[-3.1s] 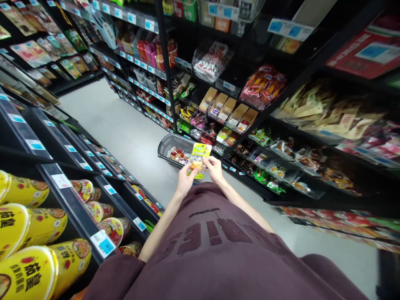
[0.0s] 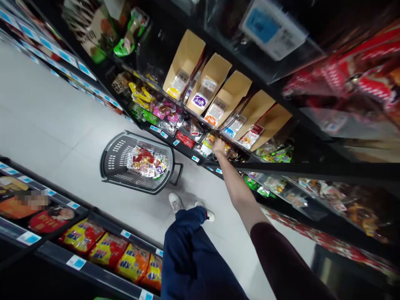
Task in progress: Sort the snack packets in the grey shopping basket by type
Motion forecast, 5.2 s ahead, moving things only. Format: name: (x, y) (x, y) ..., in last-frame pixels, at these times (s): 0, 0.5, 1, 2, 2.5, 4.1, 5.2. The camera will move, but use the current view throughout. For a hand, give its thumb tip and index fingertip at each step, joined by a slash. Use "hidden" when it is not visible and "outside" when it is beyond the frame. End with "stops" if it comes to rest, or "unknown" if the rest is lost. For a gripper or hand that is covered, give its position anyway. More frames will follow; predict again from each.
red and clear snack packet: hidden hidden hidden hidden hidden (150, 164) (105, 177)
red and clear snack packet: hidden hidden hidden hidden hidden (144, 166) (94, 184)
right hand: (209, 143)/(214, 142) (209, 144)/(212, 140) (209, 146)/(212, 139) (149, 198)/(149, 193) unknown

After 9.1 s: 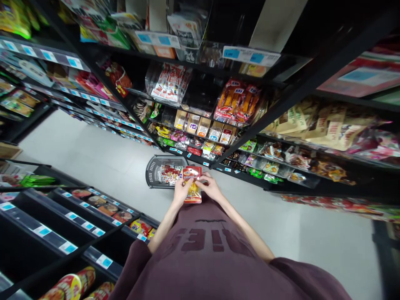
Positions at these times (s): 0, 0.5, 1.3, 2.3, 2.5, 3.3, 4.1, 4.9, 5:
red and clear snack packet: (195, 182) (199, 179) (199, 180) (202, 181) (203, 182) (203, 180) (204, 176) stops
red and clear snack packet: (191, 186) (194, 183) (193, 182) (195, 180) stops
right hand: (196, 182)/(197, 182) (202, 179)/(203, 181) (201, 179)/(201, 181) (201, 179)/(201, 182) (200, 178)/(201, 181) (200, 177)/(200, 178) (202, 174)/(200, 173) stops

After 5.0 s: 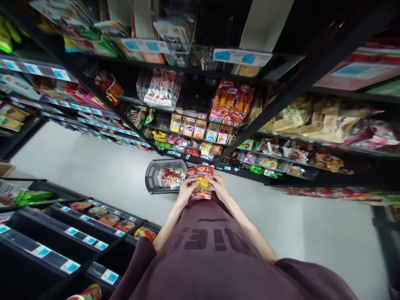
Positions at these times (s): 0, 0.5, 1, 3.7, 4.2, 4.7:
red and clear snack packet: (205, 179) (195, 181) (198, 178) (219, 148) hidden hidden
red and clear snack packet: (198, 183) (189, 186) (170, 187) (197, 201) (192, 200) (164, 179)
left hand: (199, 182)/(198, 180) (189, 184)/(188, 183) (170, 184)/(171, 183) (198, 199)/(197, 203) (193, 197)/(190, 201) (169, 182)/(164, 179)
right hand: (205, 177)/(204, 177) (196, 178)/(197, 184) (199, 175)/(200, 176) (219, 155)/(219, 154) unknown

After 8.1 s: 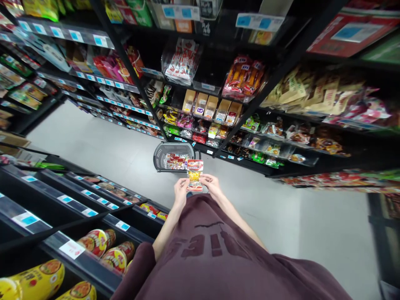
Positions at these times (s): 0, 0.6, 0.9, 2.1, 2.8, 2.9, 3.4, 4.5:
red and clear snack packet: (195, 176) (192, 176) (192, 175) (194, 177) (197, 172) (197, 172) (194, 171) (180, 169)
left hand: (189, 179)/(189, 180) (188, 183)/(185, 177) (196, 185)/(193, 173) (190, 175)/(190, 176) (192, 174)/(187, 170) (196, 177)/(192, 170) (193, 173)/(191, 169) (180, 174)/(178, 171)
right hand: (199, 180)/(200, 176) (195, 179)/(196, 177) (195, 181)/(193, 180) (198, 175)/(199, 179) (200, 170)/(200, 173) (200, 169)/(200, 171) (197, 168)/(200, 165) (180, 163)/(187, 157)

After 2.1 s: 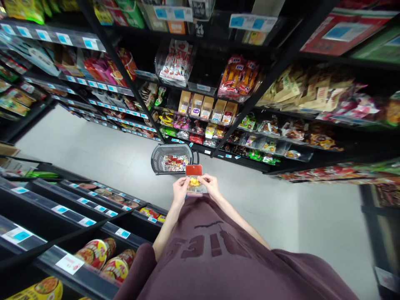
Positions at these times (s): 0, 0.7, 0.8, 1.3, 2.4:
red and clear snack packet: (194, 180) (197, 175) (197, 174) (194, 173) (179, 172)
left hand: (190, 178)/(190, 179) (192, 177)/(187, 172) (196, 180)/(192, 173) (193, 175)/(190, 172) (179, 178)/(177, 175)
right hand: (198, 178)/(199, 182) (200, 173)/(200, 175) (200, 171)/(200, 174) (197, 171)/(200, 167) (179, 166)/(186, 159)

